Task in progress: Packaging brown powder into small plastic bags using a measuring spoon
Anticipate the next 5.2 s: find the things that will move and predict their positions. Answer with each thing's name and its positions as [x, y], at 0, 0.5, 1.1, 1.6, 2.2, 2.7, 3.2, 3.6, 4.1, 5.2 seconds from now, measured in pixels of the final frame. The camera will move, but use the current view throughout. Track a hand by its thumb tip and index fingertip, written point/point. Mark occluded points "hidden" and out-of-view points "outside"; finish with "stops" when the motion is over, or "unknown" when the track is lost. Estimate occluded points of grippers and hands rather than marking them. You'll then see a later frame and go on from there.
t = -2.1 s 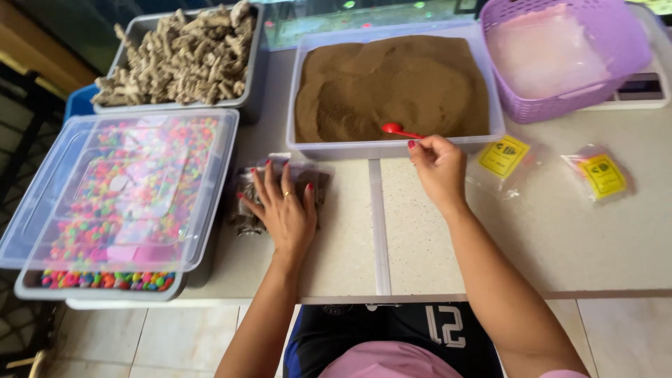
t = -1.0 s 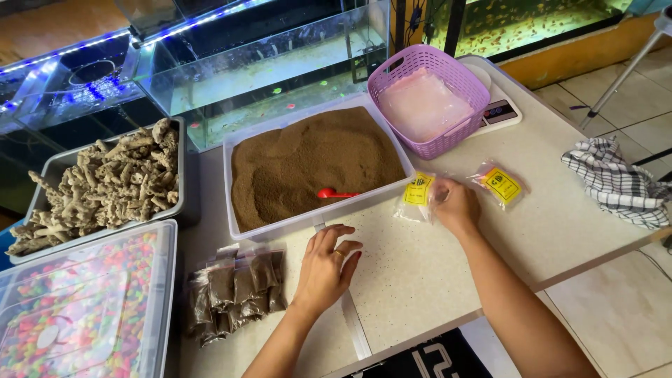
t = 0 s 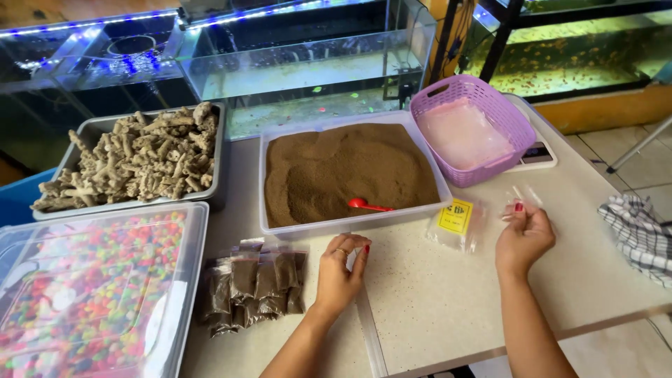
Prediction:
small clear plastic zip bag: [522, 203] [352, 244] [363, 249] [367, 250] [358, 248] [363, 244] [361, 243] [357, 245] [358, 248] [360, 250]
left hand: [364, 248]/[370, 244] [363, 243]/[363, 236] [363, 243]/[356, 245] [364, 238]/[363, 239] [357, 241]/[355, 248] [357, 235]/[358, 233] [373, 244]/[367, 236] [361, 243]/[362, 241] [376, 252]/[367, 235] [358, 238]/[361, 235]
right hand: [523, 209]/[515, 205] [361, 233]/[351, 233] [368, 242]/[364, 240] [369, 240]/[369, 242] [359, 247]/[357, 235] [365, 241]/[368, 258] [370, 238]/[366, 250] [362, 244]/[357, 238] [366, 235]/[368, 243] [367, 239]/[366, 243]

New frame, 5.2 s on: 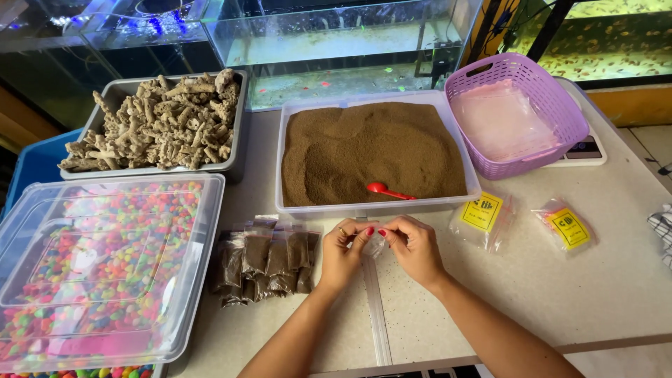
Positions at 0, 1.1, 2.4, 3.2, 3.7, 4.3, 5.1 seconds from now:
left hand: [373, 226]/[376, 223] [374, 230]/[371, 232] [380, 232]/[375, 238] [381, 230]/[369, 238] [378, 232]/[375, 235] [379, 234]/[370, 236] [377, 230]/[370, 220]

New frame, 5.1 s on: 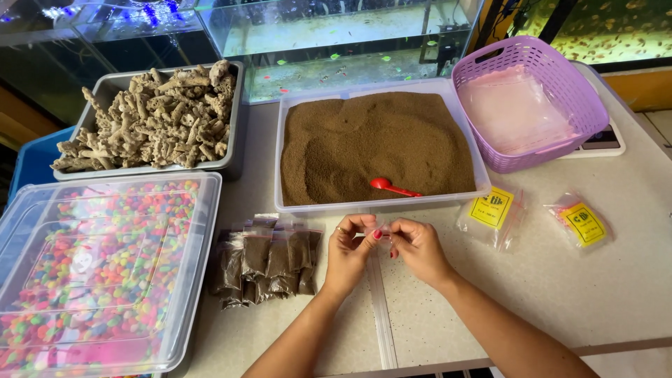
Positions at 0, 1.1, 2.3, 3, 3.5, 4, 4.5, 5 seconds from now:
left hand: [381, 229]/[373, 219] [386, 232]/[383, 227] [387, 233]/[382, 226] [380, 225]/[377, 230] [376, 228]/[372, 229] [376, 227]/[366, 230] [382, 236]/[365, 244] [394, 254]/[374, 242]
right hand: [384, 234]/[385, 242] [391, 226]/[396, 229] [388, 232]/[395, 235] [382, 238]/[389, 238] [384, 235]/[388, 237] [393, 225]/[395, 222] [388, 233]/[385, 232] [387, 232]/[384, 225]

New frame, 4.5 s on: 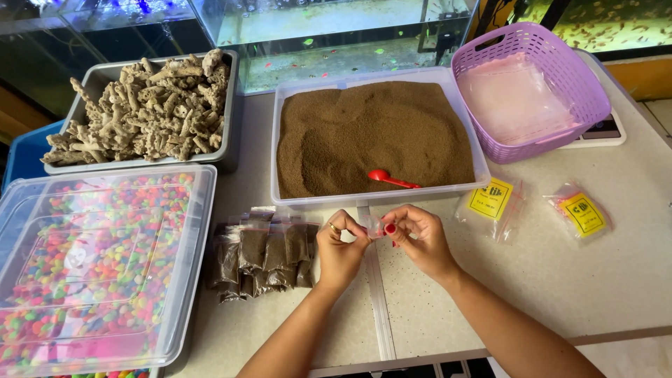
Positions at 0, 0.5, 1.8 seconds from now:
left hand: [380, 229]/[363, 237] [392, 247]/[371, 235] [378, 228]/[368, 236]

